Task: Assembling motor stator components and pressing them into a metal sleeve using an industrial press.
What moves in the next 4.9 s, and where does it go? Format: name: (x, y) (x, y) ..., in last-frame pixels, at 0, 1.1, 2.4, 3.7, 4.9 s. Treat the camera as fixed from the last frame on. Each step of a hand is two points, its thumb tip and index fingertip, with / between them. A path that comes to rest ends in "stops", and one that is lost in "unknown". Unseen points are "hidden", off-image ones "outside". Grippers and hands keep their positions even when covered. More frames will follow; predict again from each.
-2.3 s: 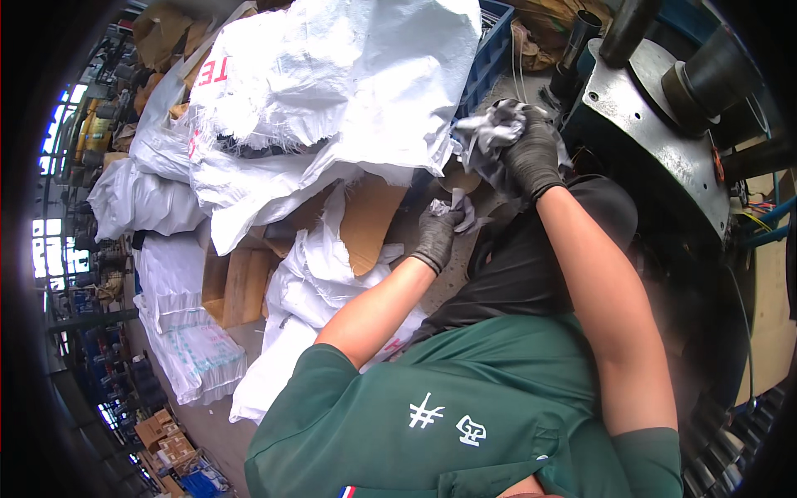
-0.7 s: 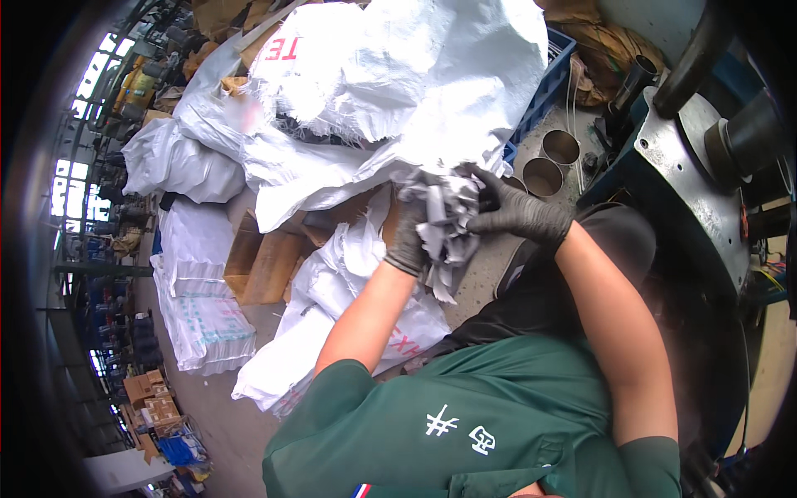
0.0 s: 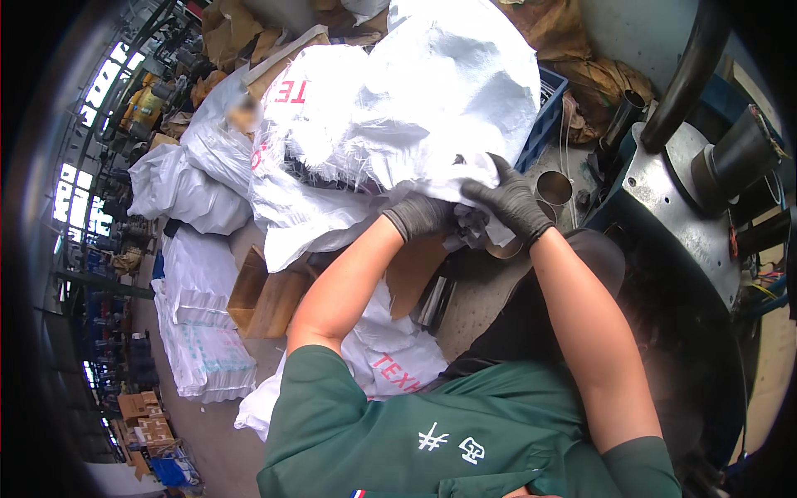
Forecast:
press lever with ball knob: hidden hidden (752, 378) hidden (769, 377)
left hand: (469, 216)/(472, 197) (449, 173)/(458, 162) (445, 293)/(442, 275) unknown
right hand: (464, 186)/(481, 158) (493, 199)/(487, 172) (751, 404)/(765, 389) unknown

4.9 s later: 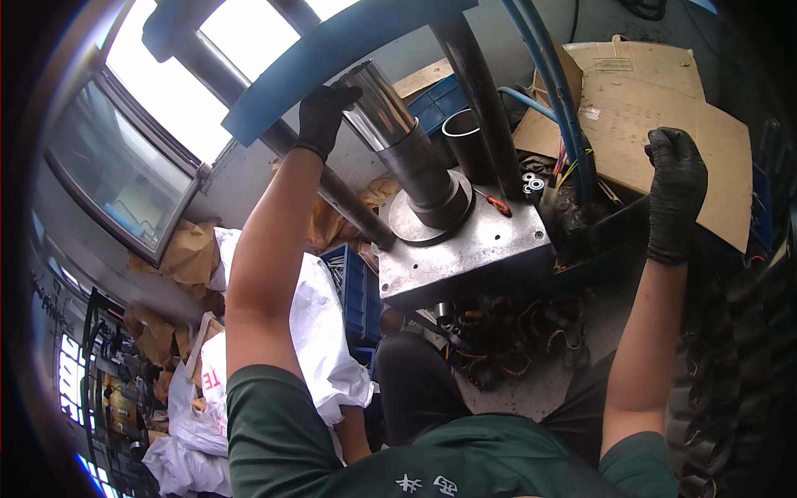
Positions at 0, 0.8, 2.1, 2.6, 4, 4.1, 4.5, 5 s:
shiny steel sleeve: (375, 107) (382, 107) (389, 115) stops
press lever with ball knob: (623, 209) (621, 213) (625, 268) (625, 277) (613, 239) (619, 262) (621, 275) (620, 275)
left hand: (359, 98)/(350, 97) (368, 90)/(359, 99) (444, 257)/(434, 249) (443, 233)/(426, 211) (463, 233)/(440, 202) stops
right hand: (655, 134)/(654, 134) (656, 136)/(652, 131) (649, 354)/(650, 339) (642, 356)/(651, 352) (659, 227)/(657, 210) (658, 317)/(653, 301) (645, 351)/(650, 347) (646, 344)/(649, 343)

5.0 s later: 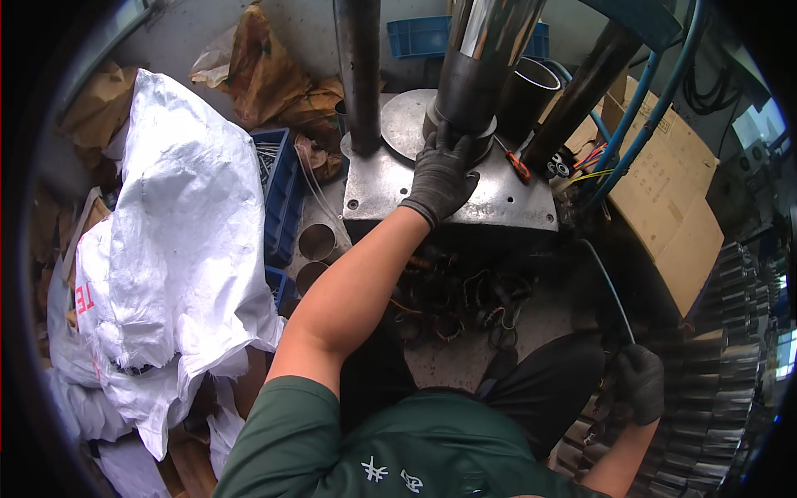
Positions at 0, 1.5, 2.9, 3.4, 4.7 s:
press lever with ball knob: (614, 293) (615, 292) (618, 285) (619, 279) (653, 227)
left hand: (474, 175)/(467, 134) (473, 174)/(470, 131) (472, 174)/(467, 134) (473, 174)/(469, 133) (525, 254)/(545, 218)
right hand: (620, 359)/(621, 359) (623, 372)/(617, 363) (643, 343)/(637, 334) (650, 335)/(644, 325) (705, 173)/(708, 172)

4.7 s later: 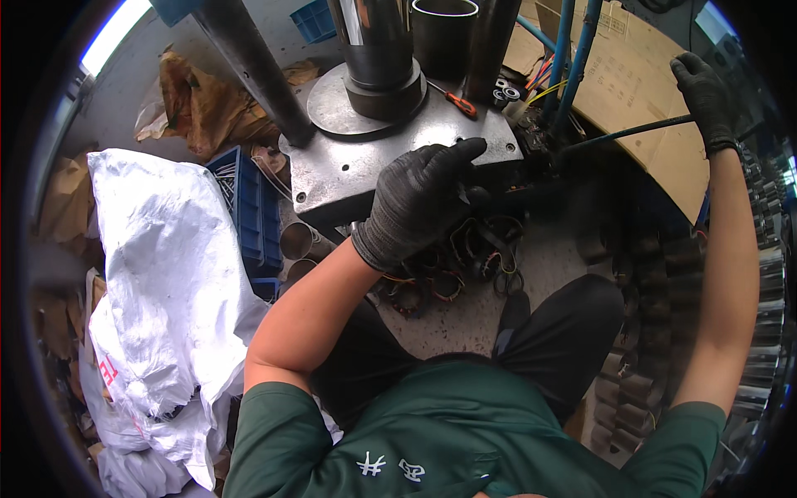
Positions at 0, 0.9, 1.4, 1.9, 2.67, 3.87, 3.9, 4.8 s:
shiny steel sleeve: (371, 21) (371, 21) (371, 21) (371, 21) outside (452, 65) (472, 80) (491, 184)
grey metal support cylinder: (377, 62) (377, 62) (377, 62) (377, 62) (377, 62) (379, 62) (397, 58) (403, 108)
press lever with ball knob: (633, 131) (635, 132) (641, 141) (634, 198) stops
left hand: (474, 194)/(479, 149) (488, 211)/(508, 190) (493, 217)/(518, 189) (500, 205)/(505, 128) (460, 153)/(438, 126) (389, 116)/(406, 89) (394, 122)/(406, 96) (412, 68)/(399, 76)
right hand: (672, 59)/(676, 59) (675, 62)/(682, 58) (683, 82)/(686, 78) (549, 246)/(538, 211) (310, 110)/(285, 84) (432, 104)/(454, 78) (440, 117)/(464, 88) (502, 202)/(492, 205)

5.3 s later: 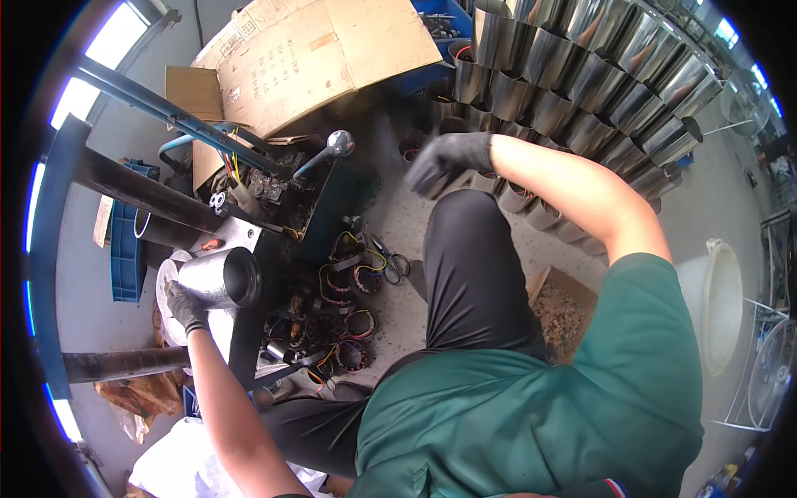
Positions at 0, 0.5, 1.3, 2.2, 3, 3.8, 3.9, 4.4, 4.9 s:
shiny steel sleeve: (430, 174) (564, 201) hidden hidden hidden hidden hidden hidden hidden
grey metal support cylinder: (220, 278) (230, 268) (239, 264) (173, 244) (157, 260) (151, 301) (148, 297) (160, 292) (160, 292)
wound stator with coloured leads: hidden hidden hidden hidden hidden hidden hidden (316, 301) (238, 273)
left hand: (171, 275)/(168, 271) (184, 255)/(187, 253) (218, 287)/(217, 291) (176, 280)/(188, 252) (167, 319)/(174, 314) (155, 345)/(167, 333) (156, 340)/(169, 329) (182, 321)/(183, 312) (235, 306)/(234, 287)
right hand: (425, 172)/(418, 178) (554, 188)/(556, 184) (297, 275)/(287, 255) (184, 288)/(167, 263) (142, 259)/(137, 262) (323, 330)/(310, 322) (329, 321)/(320, 310) (312, 289)/(296, 282) (250, 259)/(238, 240)

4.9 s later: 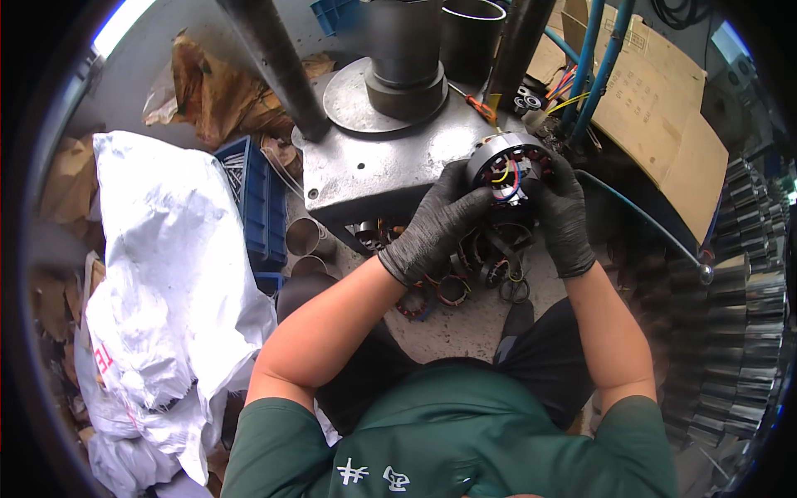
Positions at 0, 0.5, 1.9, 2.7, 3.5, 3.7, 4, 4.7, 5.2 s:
wound stator with coloured leads: (511, 171) (534, 188) (538, 187) (527, 198) (572, 184) (548, 192) (541, 195) (577, 174) (586, 178)
left hand: (491, 193)/(485, 168) (513, 232)/(516, 181) (509, 238)/(532, 211) (497, 196)/(491, 182) (511, 234)/(529, 212) (522, 235)/(542, 204) (529, 236)/(536, 219) (504, 202)/(500, 194) (474, 162)/(471, 149)
right hand: (530, 178)/(534, 150) (582, 161)/(530, 147) (559, 189)/(546, 157) (563, 175)/(530, 164) (596, 182)/(578, 156) (578, 192)/(554, 150) (558, 207)/(547, 168) (625, 164)/(571, 138) (632, 174)/(581, 139)

